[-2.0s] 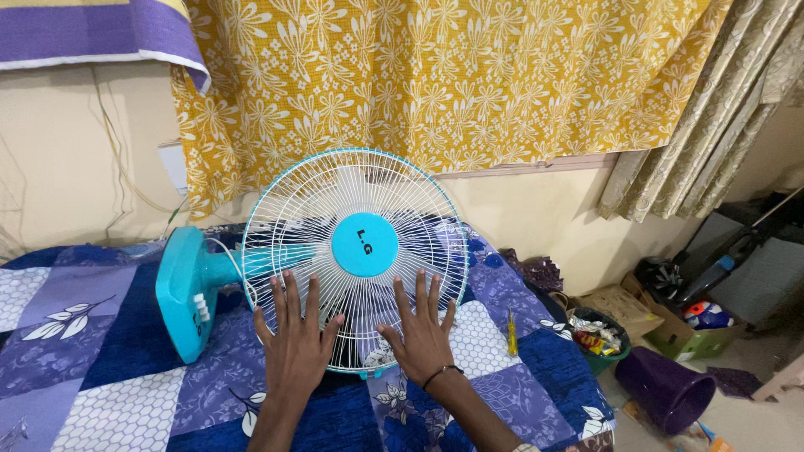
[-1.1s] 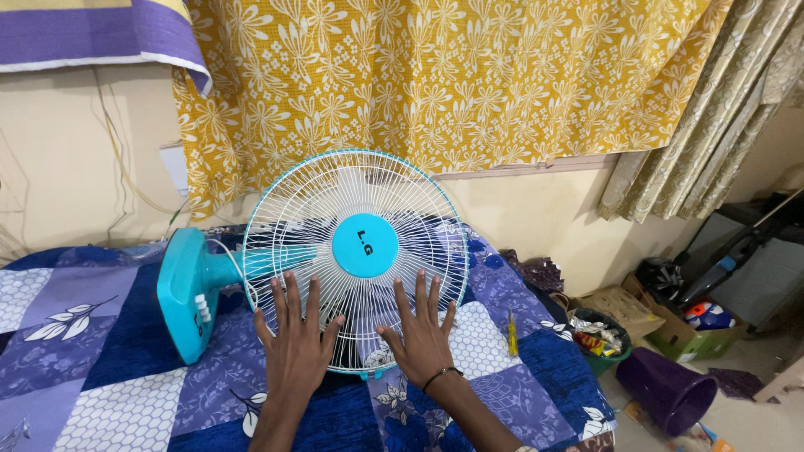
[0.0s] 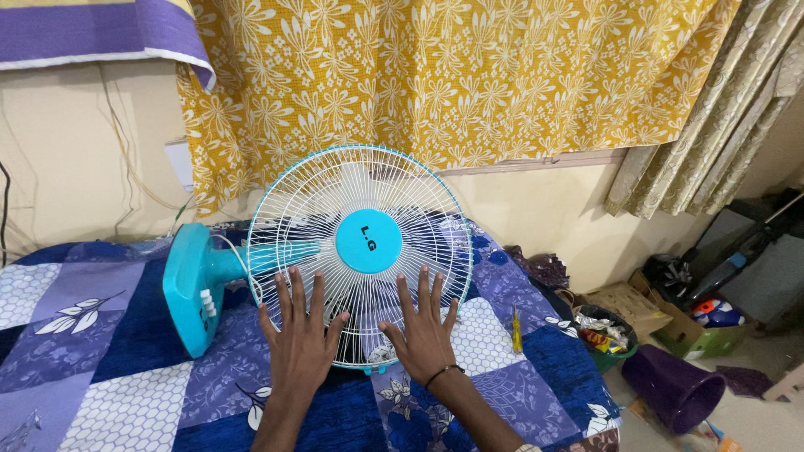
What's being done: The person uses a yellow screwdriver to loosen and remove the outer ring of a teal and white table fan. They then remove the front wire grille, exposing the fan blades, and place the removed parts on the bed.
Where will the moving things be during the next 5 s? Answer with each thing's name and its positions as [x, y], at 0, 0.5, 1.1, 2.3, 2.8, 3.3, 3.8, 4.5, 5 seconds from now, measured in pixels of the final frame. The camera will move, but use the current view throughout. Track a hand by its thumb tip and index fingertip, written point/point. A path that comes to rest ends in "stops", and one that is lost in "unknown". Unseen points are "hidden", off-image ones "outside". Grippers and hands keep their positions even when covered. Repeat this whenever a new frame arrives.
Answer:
yellow screwdriver: [516, 333] [516, 333] [516, 333] [500, 318] [425, 332] [392, 362] [395, 359] [398, 357] [399, 365]
left hand: [346, 315]/[318, 274] [347, 315]/[319, 273] [401, 307]/[390, 277] [309, 335]/[268, 323] [305, 352]/[304, 356] [336, 346]/[308, 354] [343, 354]/[312, 349] [356, 359]/[323, 344] [351, 354]/[318, 353]
right hand: [379, 322]/[400, 277] [380, 323]/[400, 278] [427, 338]/[439, 298] [497, 330]/[516, 306] [419, 343]/[418, 322] [396, 372]/[393, 360] [401, 369]/[399, 358] [403, 366]/[401, 357] [407, 376]/[404, 365]

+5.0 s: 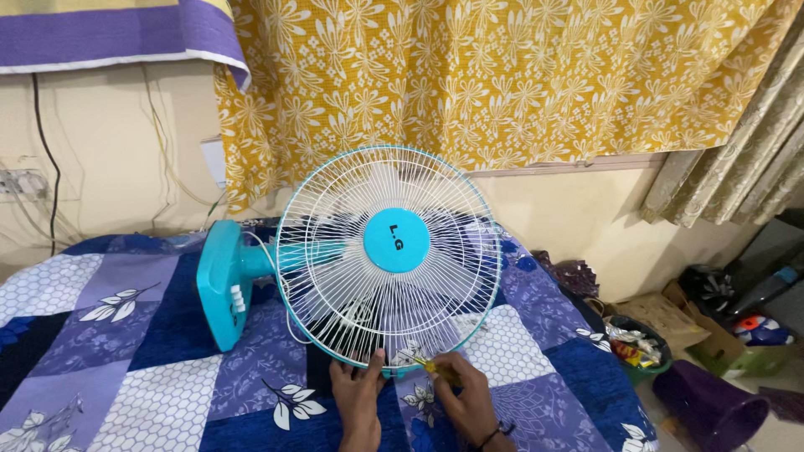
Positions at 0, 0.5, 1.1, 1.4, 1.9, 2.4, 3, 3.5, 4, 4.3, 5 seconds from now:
yellow screwdriver: [428, 365] [429, 382] [432, 380] [429, 381] [427, 384] [418, 381] [413, 383] [412, 380] [412, 374] [410, 376] [406, 367]
teal fan outer ring: [392, 372] [386, 376] [385, 374] [388, 372] [385, 365] [377, 363] stops
left hand: [380, 352]/[348, 348] [368, 354]/[349, 359] [370, 366]/[337, 353] [377, 371]/[339, 349] [370, 364]/[341, 352] [360, 359]/[353, 357] [357, 359]/[353, 359] [356, 358]/[352, 357] [357, 359]/[354, 359] stops
right hand: [436, 377]/[433, 366] [437, 390]/[433, 377] [437, 388]/[436, 373] [441, 389]/[437, 384] [441, 388]/[437, 389] [429, 389]/[421, 375] [419, 383]/[410, 382] [417, 380]/[407, 384] [419, 371]/[405, 373] [419, 371]/[405, 377] [419, 377]/[408, 361]

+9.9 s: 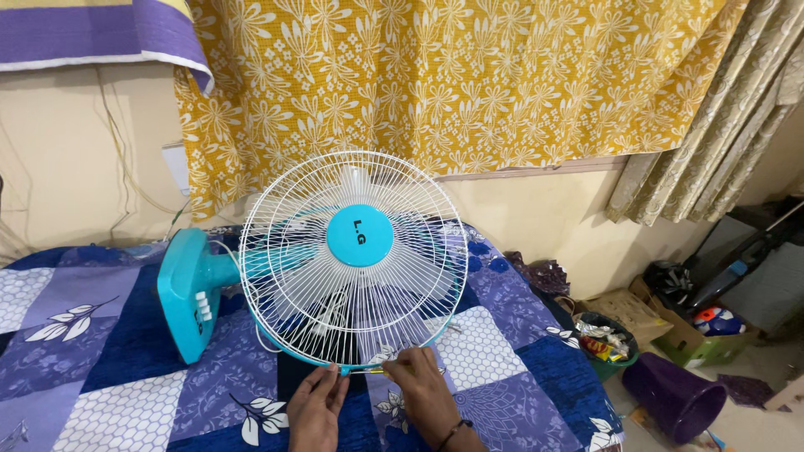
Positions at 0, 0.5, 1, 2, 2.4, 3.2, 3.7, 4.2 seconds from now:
yellow screwdriver: [379, 370] [380, 366] [386, 369] [381, 359] [373, 358] [371, 358] [370, 362] [374, 353]
teal fan outer ring: [344, 370] [344, 392] [335, 394] [333, 333] stops
left hand: [332, 368]/[330, 367] [326, 384]/[329, 382] [322, 383]/[315, 378] [310, 320]/[310, 324] [309, 318]/[312, 325] [310, 321]/[324, 323] [311, 321]/[325, 323] [312, 322]/[328, 331]
right hand: [400, 378]/[385, 364] [400, 376]/[390, 361] [392, 375]/[388, 363] [395, 363]/[385, 359] [383, 368]/[371, 358] [386, 361]/[374, 373] [385, 363]/[375, 380] [387, 359]/[373, 356]

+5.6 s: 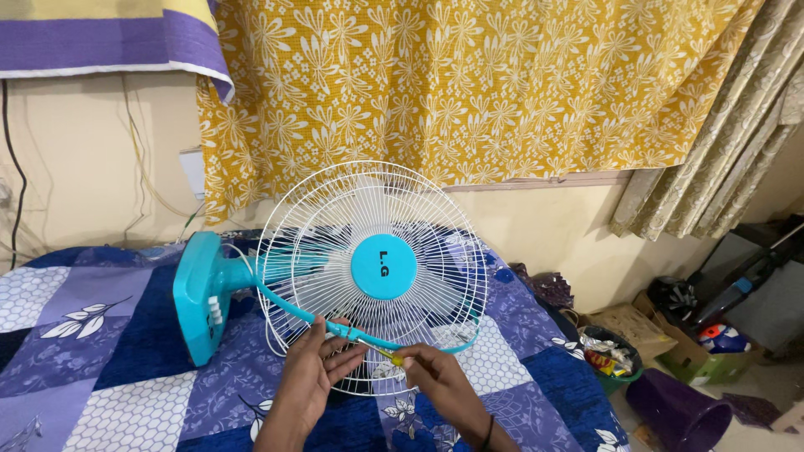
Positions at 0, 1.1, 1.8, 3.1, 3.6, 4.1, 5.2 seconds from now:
yellow screwdriver: [393, 358] [402, 352] [392, 347] [404, 335] [396, 340] [400, 341] [431, 339]
teal fan outer ring: [349, 333] [352, 337] [358, 347] [324, 342] [279, 374] [385, 340] [392, 336]
left hand: [316, 318]/[346, 325] [317, 322]/[334, 330] [332, 337]/[349, 346] [305, 331]/[323, 330] [278, 361]/[260, 356] [276, 344]/[266, 337] [347, 314]/[353, 307]
right hand: [403, 359]/[391, 356] [411, 361]/[406, 346] [384, 354]/[385, 344] [404, 340]/[402, 331] [397, 341]/[396, 335] [397, 343]/[395, 336] [430, 355]/[432, 341]

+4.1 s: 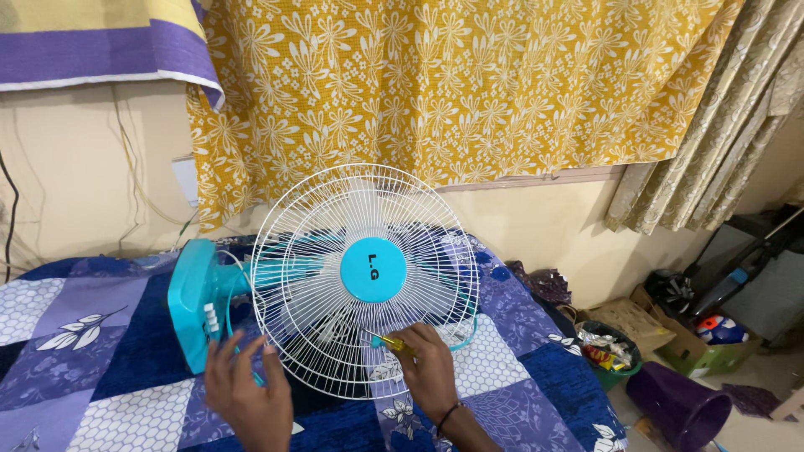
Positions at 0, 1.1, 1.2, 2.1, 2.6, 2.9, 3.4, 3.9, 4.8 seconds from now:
yellow screwdriver: [393, 343] [425, 339] [436, 340] [480, 377] stops
teal fan outer ring: [379, 342] [387, 337] [394, 338] [415, 344] [369, 340] [404, 340] [414, 334] [415, 318] [367, 336]
left hand: [269, 349]/[259, 342] [341, 317]/[347, 309] [340, 318]/[345, 310] [341, 324]/[345, 319] [335, 329]/[333, 322] [337, 330]/[338, 329] [346, 332]/[346, 337] [345, 327]/[347, 331] [325, 333]/[335, 335]
right hand: [392, 345]/[389, 338] [425, 356]/[427, 342] [435, 354]/[435, 345] [486, 384]/[477, 363] [378, 361]/[380, 356] [358, 361]/[358, 354] [363, 354]/[366, 348] [377, 343]/[381, 331] [376, 340]/[372, 338]

